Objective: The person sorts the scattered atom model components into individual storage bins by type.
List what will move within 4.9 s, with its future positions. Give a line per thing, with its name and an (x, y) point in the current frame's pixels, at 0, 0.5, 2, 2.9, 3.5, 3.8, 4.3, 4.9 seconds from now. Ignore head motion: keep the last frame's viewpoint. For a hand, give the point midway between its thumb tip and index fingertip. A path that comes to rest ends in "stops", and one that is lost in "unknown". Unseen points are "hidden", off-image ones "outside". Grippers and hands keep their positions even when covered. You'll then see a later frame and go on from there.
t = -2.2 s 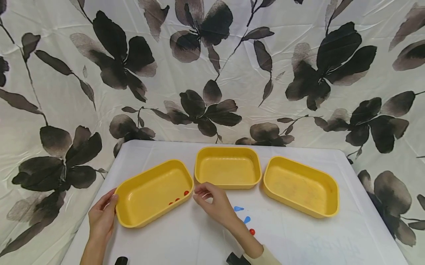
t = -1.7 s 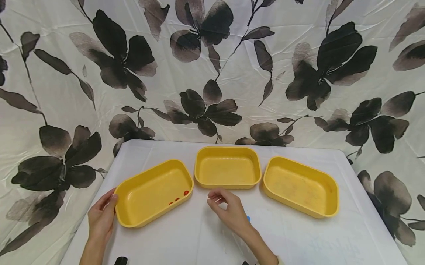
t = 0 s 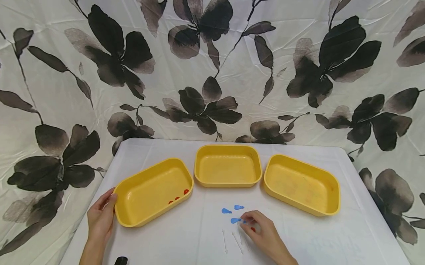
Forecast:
red atom ball: hidden (252, 231) (237, 206) (223, 193) (214, 189) (209, 184) (199, 178) (188, 175)
right hand: (234, 220) (239, 228) (228, 206) (214, 193) (206, 188) (201, 184) (192, 178) (182, 175)

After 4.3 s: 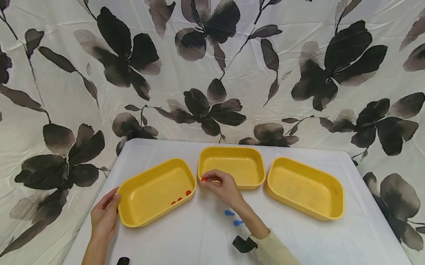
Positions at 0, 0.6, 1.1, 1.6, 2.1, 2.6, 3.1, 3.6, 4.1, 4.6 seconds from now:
red atom ball: (204, 180) (193, 176) (183, 178) (177, 184) (174, 187) (173, 191) hidden hidden hidden hidden
right hand: (196, 179) (186, 176) (175, 179) (169, 184) (167, 189) (169, 193) (170, 195) (171, 195) (172, 189) (179, 186)

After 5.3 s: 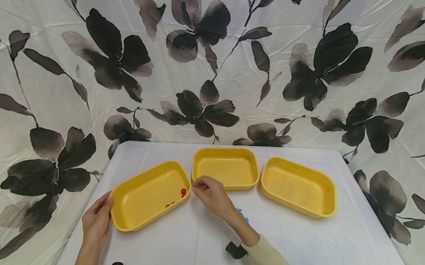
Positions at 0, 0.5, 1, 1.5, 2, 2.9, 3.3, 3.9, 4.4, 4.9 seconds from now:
left hand: (107, 193) (105, 194) (111, 192) (124, 189) (145, 189) (177, 189) (190, 190) (202, 193) (205, 191) (205, 187)
right hand: (188, 187) (198, 189) (209, 189) (219, 190) (231, 190) (243, 200) (243, 206) (241, 215) (238, 221) (237, 221)

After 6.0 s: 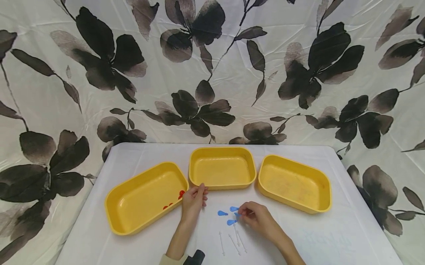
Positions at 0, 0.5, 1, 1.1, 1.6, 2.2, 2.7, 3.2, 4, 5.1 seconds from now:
blue teardrop model piece: (238, 216) (235, 200) (236, 183) (235, 181) (230, 173) (223, 169) (220, 170) (220, 175) stops
right hand: (234, 214) (230, 201) (230, 185) (230, 183) (224, 174) (218, 170) (215, 171) (214, 175) (217, 171) (225, 179)

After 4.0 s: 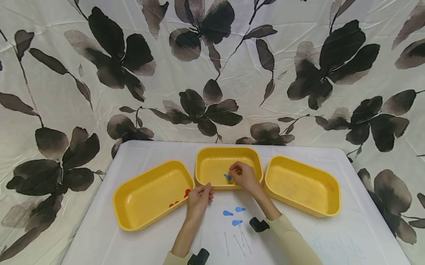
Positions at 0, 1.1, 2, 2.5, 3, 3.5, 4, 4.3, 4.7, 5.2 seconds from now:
blue teardrop model piece: (240, 209) (240, 209) (240, 209) (240, 209) (238, 209) (238, 207) (236, 195) (237, 185) (237, 173) (234, 170)
right hand: (223, 171) (231, 179) (233, 198) (232, 205) (232, 206) (232, 206) (230, 195) (230, 186) (230, 174) (229, 170)

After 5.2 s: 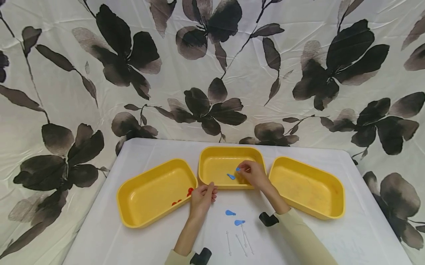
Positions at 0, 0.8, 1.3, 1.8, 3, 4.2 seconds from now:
blue teardrop model piece: (230, 213) (230, 213) (230, 213) (230, 213) (229, 212) (230, 203)
right hand: (232, 170) (232, 172) (232, 173) (231, 180) (223, 210) (225, 202)

